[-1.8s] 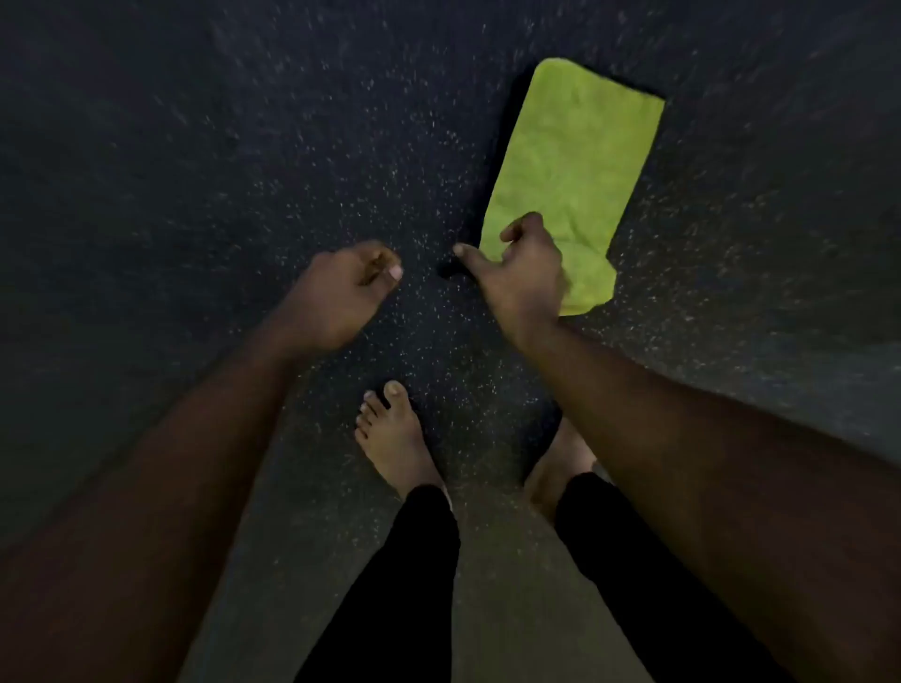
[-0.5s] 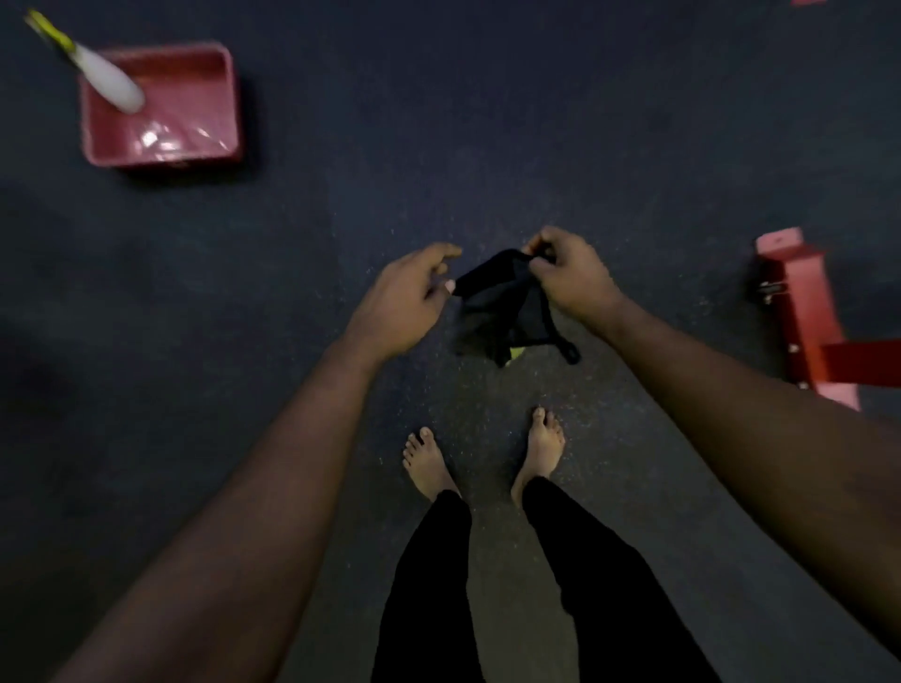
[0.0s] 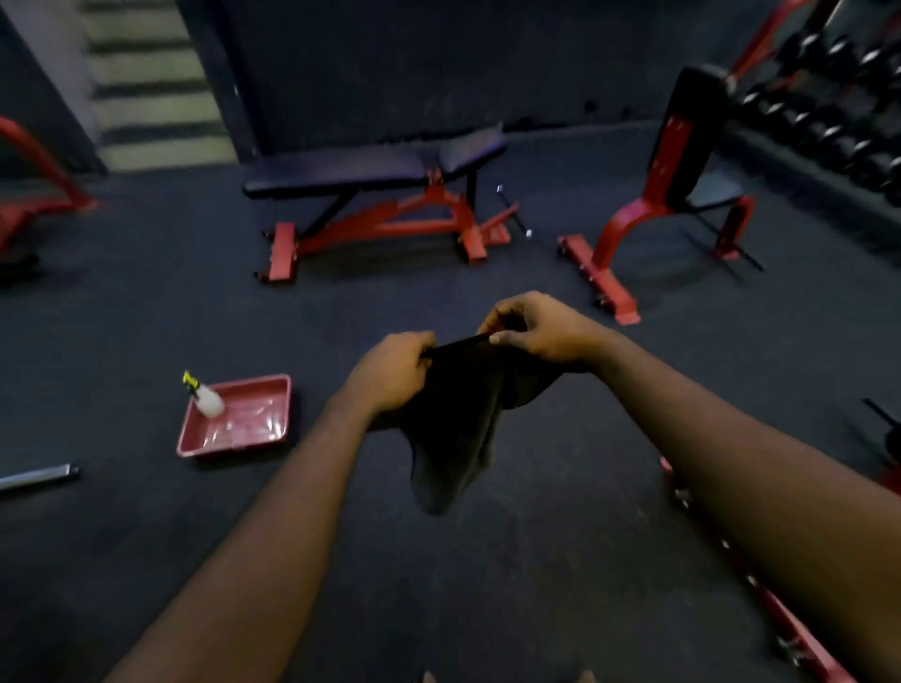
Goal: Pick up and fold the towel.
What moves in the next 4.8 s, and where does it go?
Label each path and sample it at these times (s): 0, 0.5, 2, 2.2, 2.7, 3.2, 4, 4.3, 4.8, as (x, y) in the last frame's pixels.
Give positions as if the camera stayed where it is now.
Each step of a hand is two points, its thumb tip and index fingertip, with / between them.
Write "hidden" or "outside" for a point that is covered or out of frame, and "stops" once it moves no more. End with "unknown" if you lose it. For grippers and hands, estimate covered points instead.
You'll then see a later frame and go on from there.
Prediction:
yellow-green and black towel: (458, 408) (498, 268) (563, 315) (563, 308) (565, 298) (556, 324) (602, 233) (622, 270) (629, 245)
left hand: (421, 361)/(424, 366) (435, 123)/(413, 129) (631, 76)/(618, 108) (608, 79)/(610, 113) (615, 8)/(603, 101) (609, 150)/(600, 146) (499, 79)/(518, 103) (525, 69)/(552, 95) (584, 147)/(594, 129)
right hand: (495, 341)/(485, 342) (690, 165)/(668, 169) (646, 97)/(640, 102) (647, 110)/(629, 107) (644, 108)/(611, 103) (604, 168)/(616, 139) (708, 53)/(713, 84) (735, 42)/(747, 52) (710, 77)/(726, 80)

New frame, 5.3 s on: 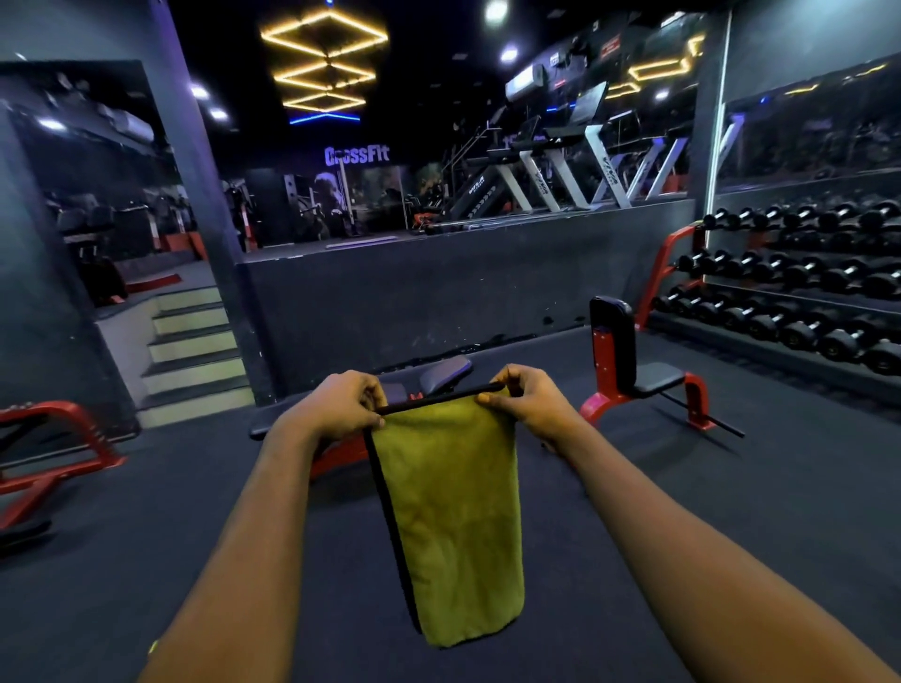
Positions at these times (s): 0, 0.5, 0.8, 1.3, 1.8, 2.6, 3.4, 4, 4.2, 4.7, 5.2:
yellow-green and black towel: (453, 510) (482, 486) (472, 485) (413, 439) (413, 434) (427, 414) (449, 488) (454, 480) (462, 469) (421, 491) (437, 482)
left hand: (378, 426)/(381, 414) (449, 383)/(446, 380) (431, 357)/(427, 365) (302, 336)/(303, 342) (261, 351)/(269, 354) (244, 344)/(244, 369) (419, 398)/(409, 404) (401, 430)/(410, 410) (400, 445)/(401, 441) (427, 419)/(411, 394) (416, 449)/(403, 442)
right hand: (477, 401)/(489, 397) (468, 417)/(476, 419) (462, 430)/(468, 430) (498, 439)/(511, 441) (520, 400)/(529, 401) (564, 340)/(565, 342) (457, 427)/(464, 411) (467, 418)/(458, 410) (492, 402)/(482, 396) (432, 424)/(439, 424) (444, 391)/(446, 404)

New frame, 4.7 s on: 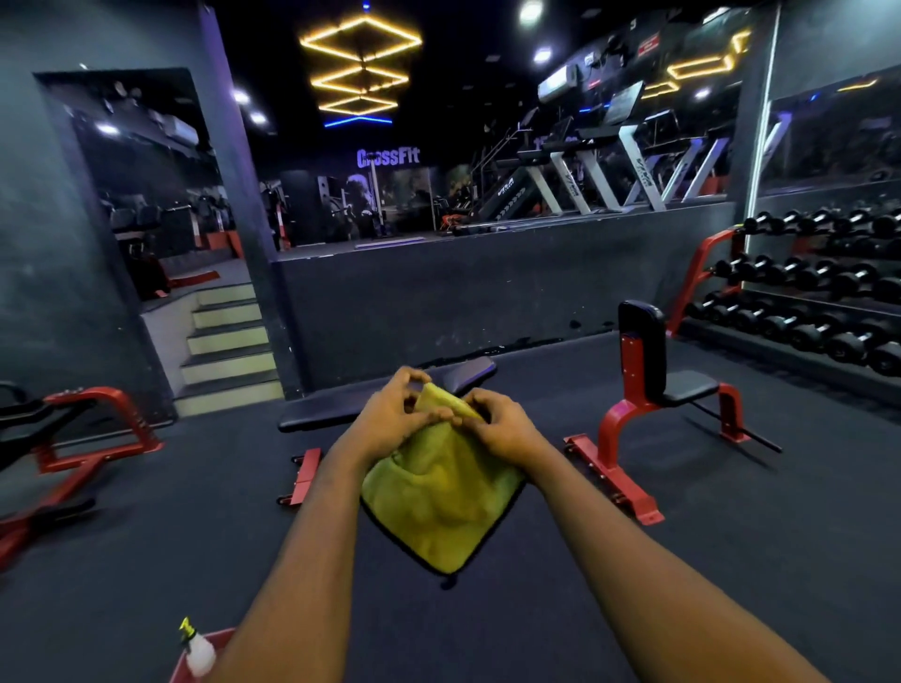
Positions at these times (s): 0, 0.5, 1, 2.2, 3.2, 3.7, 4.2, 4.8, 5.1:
yellow-green and black towel: (441, 486) (457, 478) (465, 467) (381, 472) (325, 397) (281, 383) (272, 373) (268, 376) (269, 384)
left hand: (448, 415)/(434, 390) (437, 444)/(425, 437) (412, 423)/(405, 415) (314, 419)/(318, 422) (285, 383)/(284, 379) (250, 375)/(249, 371) (247, 367)/(247, 365) (250, 373)/(249, 372) (258, 381)/(259, 380)
right hand: (454, 421)/(460, 421) (466, 389)/(467, 401) (518, 388)/(515, 414) (427, 399)/(428, 424) (349, 363)/(351, 376) (299, 359)/(305, 367) (288, 355)/(293, 363) (283, 365)/(285, 370) (285, 376)/(290, 377)

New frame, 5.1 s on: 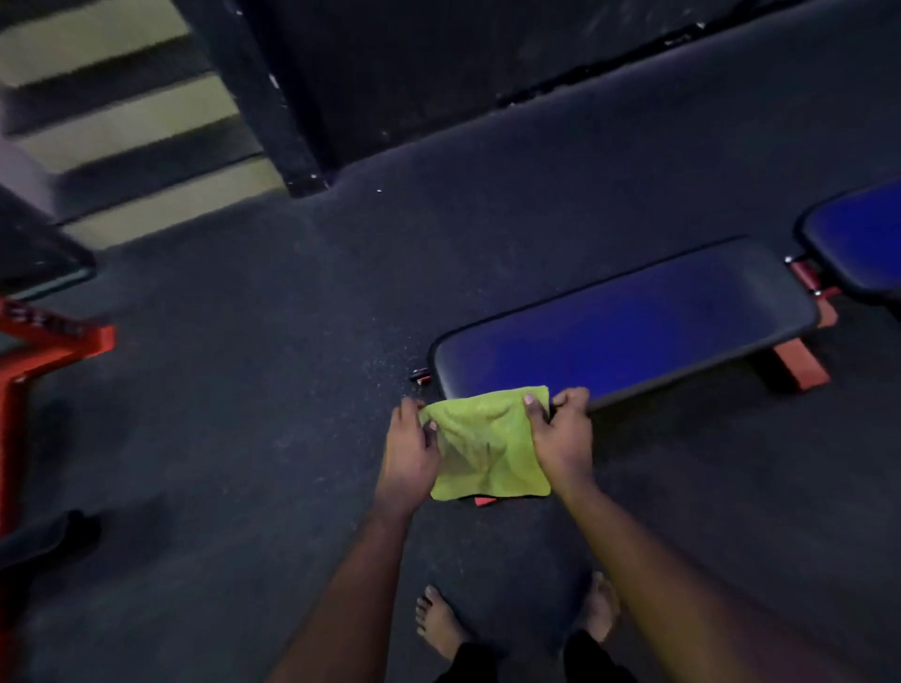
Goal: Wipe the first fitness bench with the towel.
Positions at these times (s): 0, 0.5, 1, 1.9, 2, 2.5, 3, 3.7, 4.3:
yellow-green and black towel: (487, 445) (490, 421) (486, 433) (480, 419) (480, 425) (493, 423) (505, 427) (517, 429) (523, 410)
left hand: (427, 424)/(422, 411) (434, 399)/(438, 392) (422, 352)/(434, 345) (422, 352)/(433, 344) (423, 351)/(434, 344) (423, 349)/(432, 341) (424, 350)/(434, 342) (424, 360)/(429, 347) (423, 368)/(425, 352)
right hand: (529, 395)/(555, 403) (452, 408)/(475, 377) (443, 426)/(470, 382) (442, 414)/(450, 382) (441, 420)/(448, 387) (455, 415)/(466, 383) (472, 419)/(481, 386) (487, 422)/(500, 386) (490, 394)/(499, 367)

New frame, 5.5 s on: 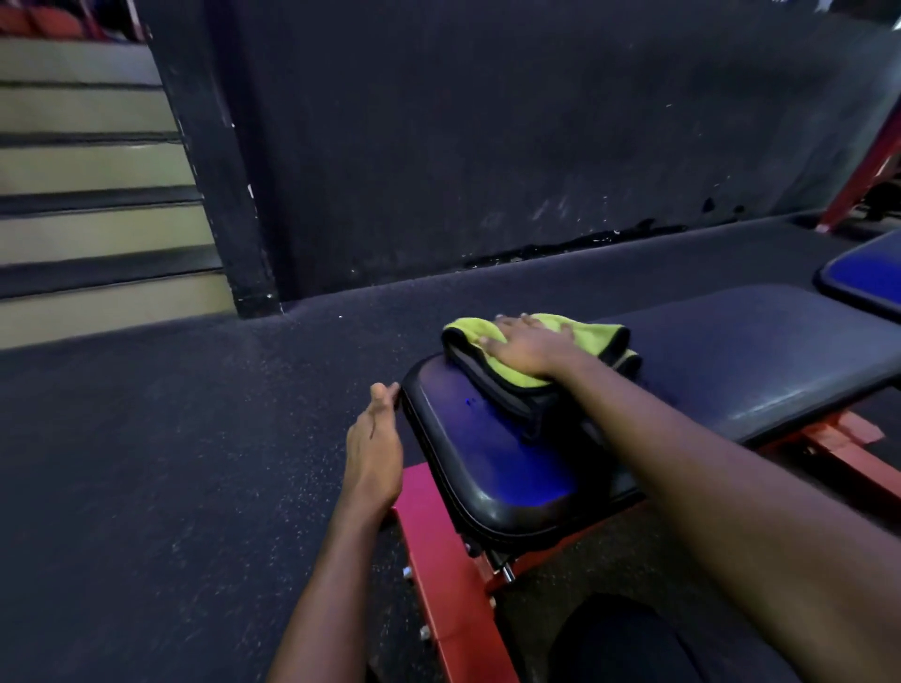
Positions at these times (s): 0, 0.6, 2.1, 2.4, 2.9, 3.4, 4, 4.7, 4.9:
yellow-green and black towel: (538, 359) (539, 381) (480, 446) (469, 388) (471, 403) (472, 442) (466, 405) (526, 361) (515, 416)
left hand: (375, 380)/(398, 378) (343, 390)/(384, 386) (515, 451)/(506, 402) (508, 363)/(501, 340) (557, 393)/(517, 351) (544, 441)/(463, 380) (556, 417)/(551, 370) (613, 376)/(613, 346) (598, 454)/(618, 409)
right hand: (481, 340)/(495, 319) (477, 364)/(485, 339) (688, 472)/(656, 474) (686, 470)/(655, 471) (684, 464)/(653, 463) (682, 465)/(653, 465) (680, 465)/(651, 467) (684, 469)/(685, 467) (684, 472)/(682, 465)

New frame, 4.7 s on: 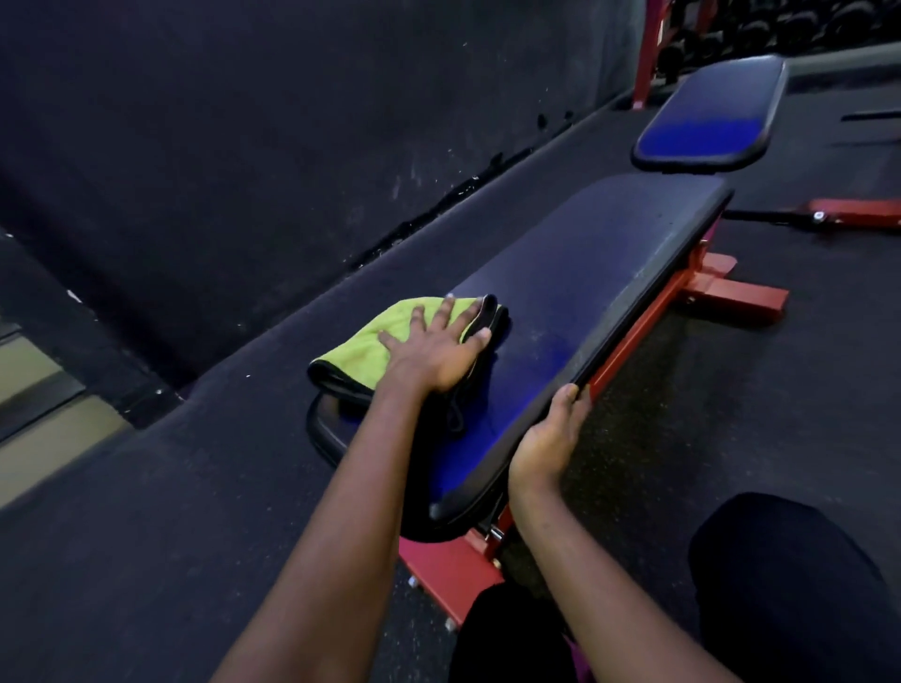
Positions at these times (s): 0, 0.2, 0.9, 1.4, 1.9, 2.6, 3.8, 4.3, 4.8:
yellow-green and black towel: (408, 352) (405, 416) (418, 397) (372, 417) (461, 365) (454, 309) (435, 339) (456, 328) (467, 327)
left hand: (486, 331)/(479, 301) (488, 414)/(492, 363) (485, 414)/(492, 357) (427, 417)/(430, 372) (505, 324)/(525, 311) (346, 330)/(339, 353) (310, 349)/(354, 374) (292, 351)/(345, 378) (266, 358)/(327, 382)
right hand: (569, 385)/(578, 378) (571, 387)/(575, 377) (576, 384)/(571, 378) (579, 383)/(570, 380) (640, 316)/(637, 309) (380, 333)/(402, 302) (374, 380)/(366, 342) (390, 363)/(380, 327) (404, 358)/(397, 319)

